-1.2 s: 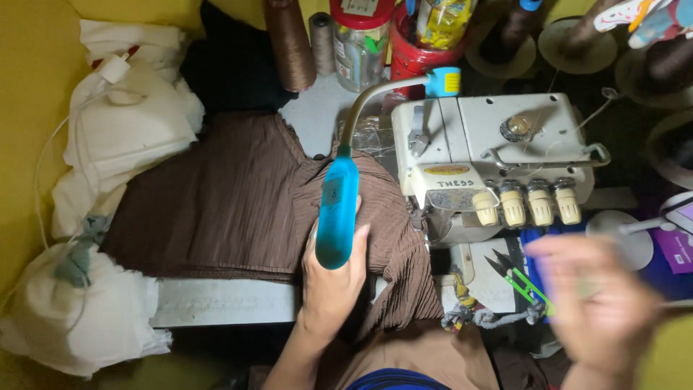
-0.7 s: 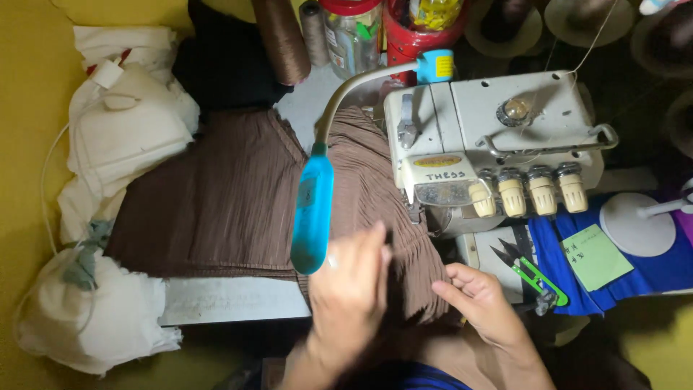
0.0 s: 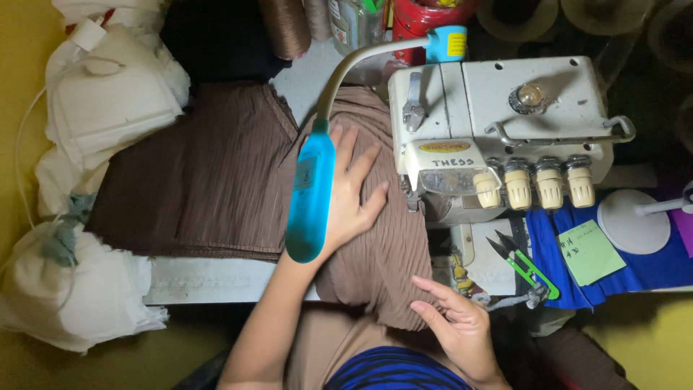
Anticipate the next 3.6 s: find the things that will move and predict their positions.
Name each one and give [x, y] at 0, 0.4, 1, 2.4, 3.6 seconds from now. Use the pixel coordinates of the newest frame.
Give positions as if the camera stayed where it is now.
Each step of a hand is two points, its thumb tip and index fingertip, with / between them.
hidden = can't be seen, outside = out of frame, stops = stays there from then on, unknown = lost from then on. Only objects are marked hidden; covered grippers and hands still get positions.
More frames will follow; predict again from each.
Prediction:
brown pleated fabric piece: [376, 230] [373, 206] [368, 174] [278, 175] [335, 218]
left hand: [386, 184]/[377, 145] [382, 125]/[371, 97] [360, 56]/[347, 62] [396, 256]/[407, 219] [357, 187]/[353, 184]
right hand: [414, 307]/[416, 281] [410, 305]/[411, 279] [404, 257]/[401, 236] [395, 281]/[394, 272] [408, 269]/[420, 275]

